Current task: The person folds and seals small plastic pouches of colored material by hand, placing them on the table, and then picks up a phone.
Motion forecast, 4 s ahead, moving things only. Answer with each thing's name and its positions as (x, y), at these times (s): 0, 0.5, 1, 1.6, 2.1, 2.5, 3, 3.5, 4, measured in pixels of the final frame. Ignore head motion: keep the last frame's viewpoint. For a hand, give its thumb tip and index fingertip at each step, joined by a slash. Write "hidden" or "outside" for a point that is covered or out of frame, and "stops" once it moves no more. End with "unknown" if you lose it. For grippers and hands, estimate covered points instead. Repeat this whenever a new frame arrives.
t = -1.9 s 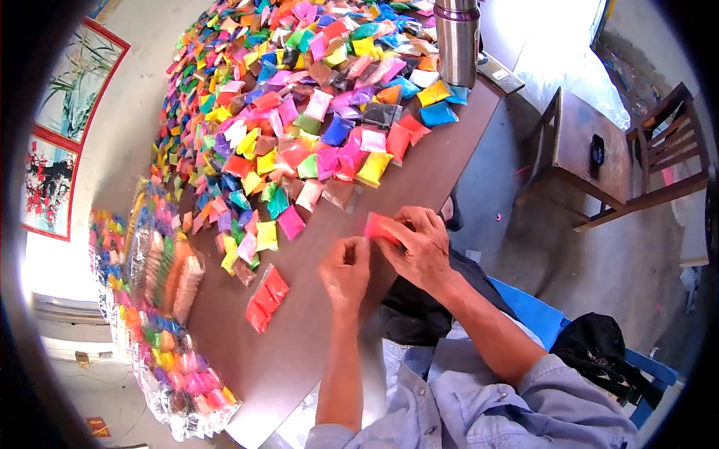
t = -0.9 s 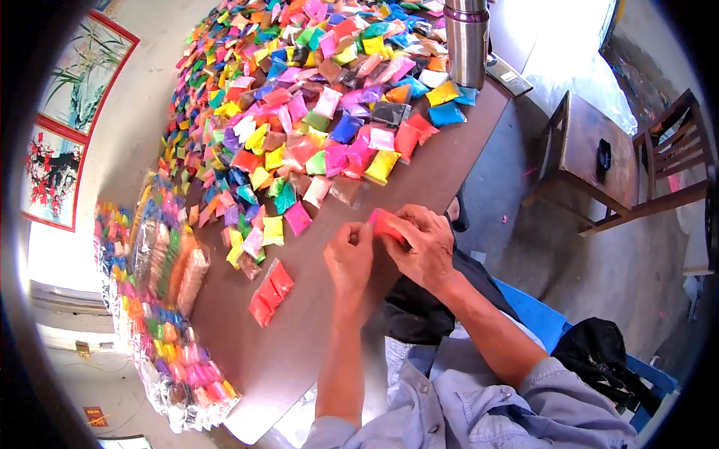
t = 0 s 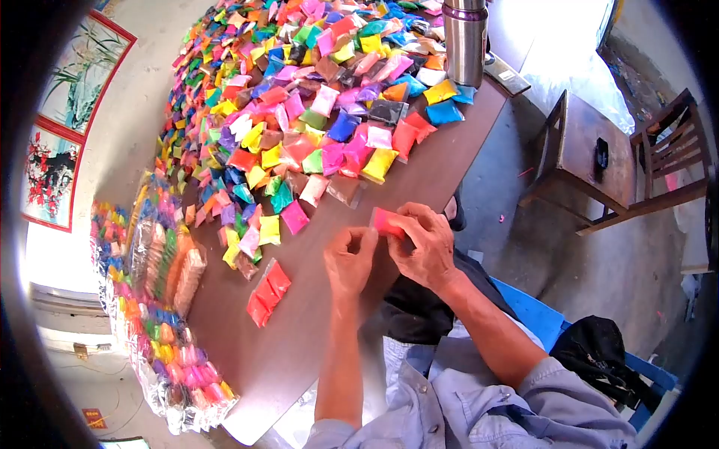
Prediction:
left hand: (370, 230)/(367, 233) (366, 226)/(364, 229) (366, 226)/(363, 228) (365, 226)/(361, 229) (368, 225)/(364, 226) (364, 223)/(363, 225) (366, 220)/(363, 222) (368, 216)/(363, 220) (370, 223)/(367, 224)

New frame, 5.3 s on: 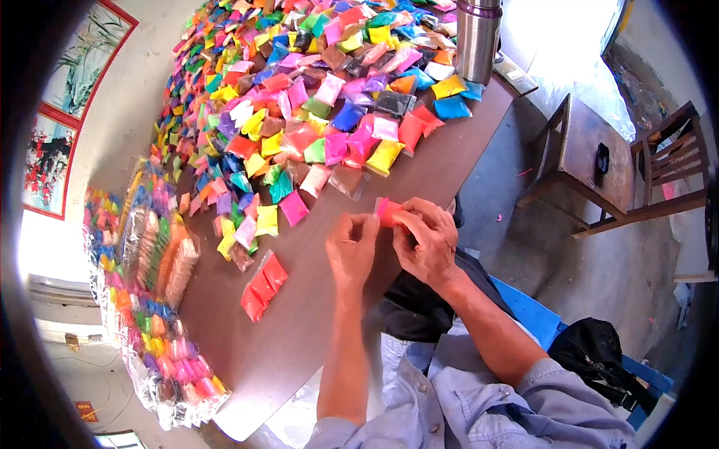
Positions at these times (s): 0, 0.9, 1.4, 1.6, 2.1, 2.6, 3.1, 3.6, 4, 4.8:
pink plastic sculpting tool: (381, 210) (378, 211) (376, 210) (374, 210) (364, 210) (364, 213) hidden hidden hidden (360, 213)
left hand: (371, 217)/(368, 220) (369, 219)/(364, 223) (361, 218)/(359, 220) (368, 220)/(363, 223) (359, 219)/(353, 221) (361, 222)/(357, 225) (360, 224)/(355, 227) (359, 223)/(354, 224) (367, 228)/(362, 230) (362, 222)/(357, 225)
right hand: (400, 228)/(398, 217) (394, 226)/(396, 210) (391, 224)/(391, 211) (392, 223)/(392, 211) (391, 233)/(390, 213) (395, 237)/(390, 222) (397, 232)/(389, 216) (395, 231)/(390, 216) (394, 231)/(391, 216) (389, 221)/(387, 206)

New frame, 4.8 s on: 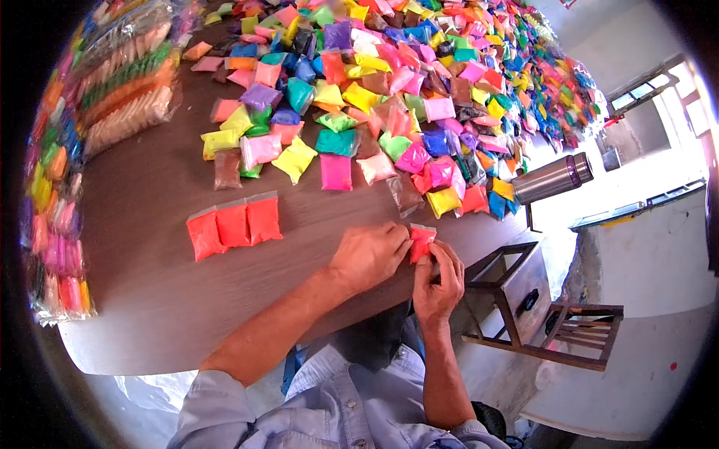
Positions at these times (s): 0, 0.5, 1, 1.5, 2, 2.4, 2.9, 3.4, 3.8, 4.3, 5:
small red clay pouch: (421, 244) (419, 244) (409, 256) (412, 259) (411, 259) (408, 256) (408, 257) (409, 257) stops
right hand: (425, 258)/(433, 245) (423, 258)/(431, 249) (416, 265)/(422, 255) (418, 263)/(423, 253) (416, 264)/(421, 254) (416, 264)/(419, 254) (417, 265)/(421, 257) (418, 262)/(424, 248) stops

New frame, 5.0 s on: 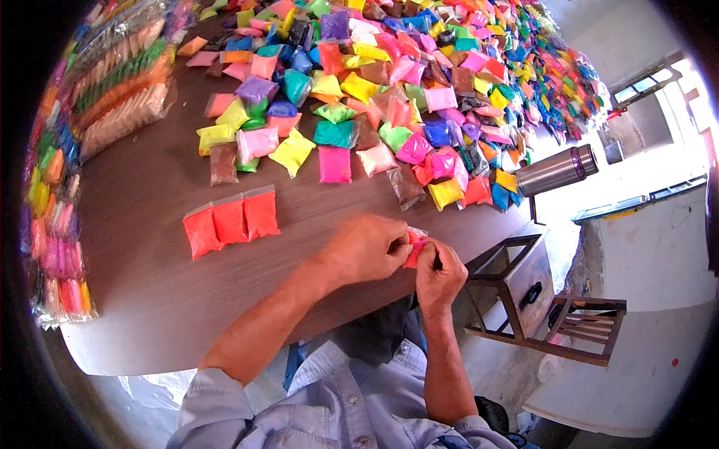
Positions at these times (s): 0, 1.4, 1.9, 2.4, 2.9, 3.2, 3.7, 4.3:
small red clay pouch: (416, 249) (415, 250) (419, 256) (418, 251) (419, 255) (415, 250) (420, 255) (405, 264)
pink plastic sculpting tool: (413, 238) (230, 274) (188, 267) (189, 266) (188, 268) (186, 265) (188, 266) (192, 282)
left hand: (405, 243)/(394, 241) (234, 290)/(231, 295) (192, 277)/(190, 281) (192, 277)/(190, 279) (193, 276)/(190, 281) (190, 274)/(188, 280) (192, 276)/(190, 281) (289, 289)/(281, 285)
right hand: (429, 245)/(430, 240) (393, 272)/(425, 241) (399, 278)/(433, 249) (391, 281)/(421, 250) (402, 276)/(435, 247) (394, 276)/(422, 245) (402, 281)/(432, 252) (389, 285)/(414, 263)

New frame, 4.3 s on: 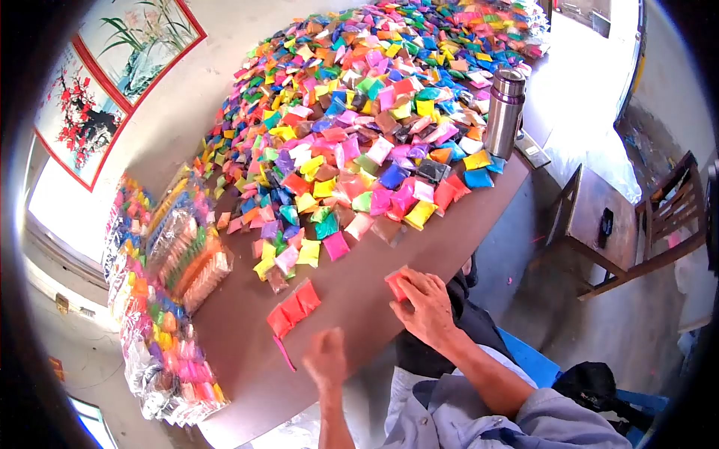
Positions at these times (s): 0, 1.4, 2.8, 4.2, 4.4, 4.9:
small red clay pouch: (397, 284) (398, 269) (391, 259) (391, 266) stops
left hand: (335, 333)/(332, 333) (388, 259)/(392, 260) (391, 260)/(388, 265) (380, 256)/(381, 256) stops
right hand: (396, 304)/(399, 280) (398, 259)/(400, 256) (401, 247)/(399, 257) (395, 250)/(393, 257) stops

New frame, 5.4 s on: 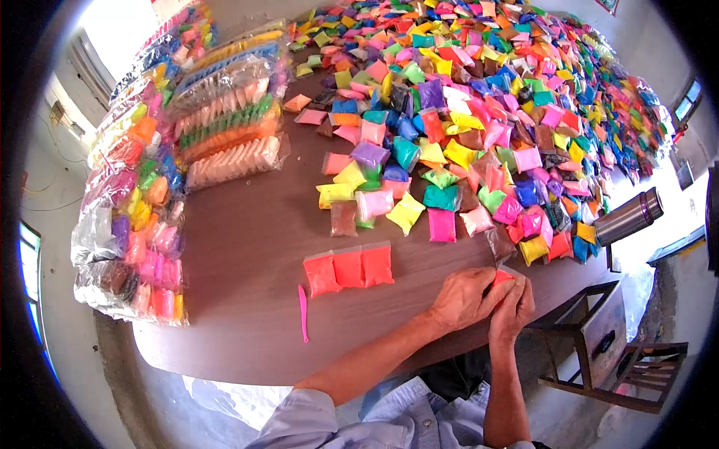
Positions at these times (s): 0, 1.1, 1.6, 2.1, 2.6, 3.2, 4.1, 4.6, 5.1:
small red clay pouch: (502, 283) (513, 282) (512, 282) (511, 282) (505, 286) (499, 287) stops

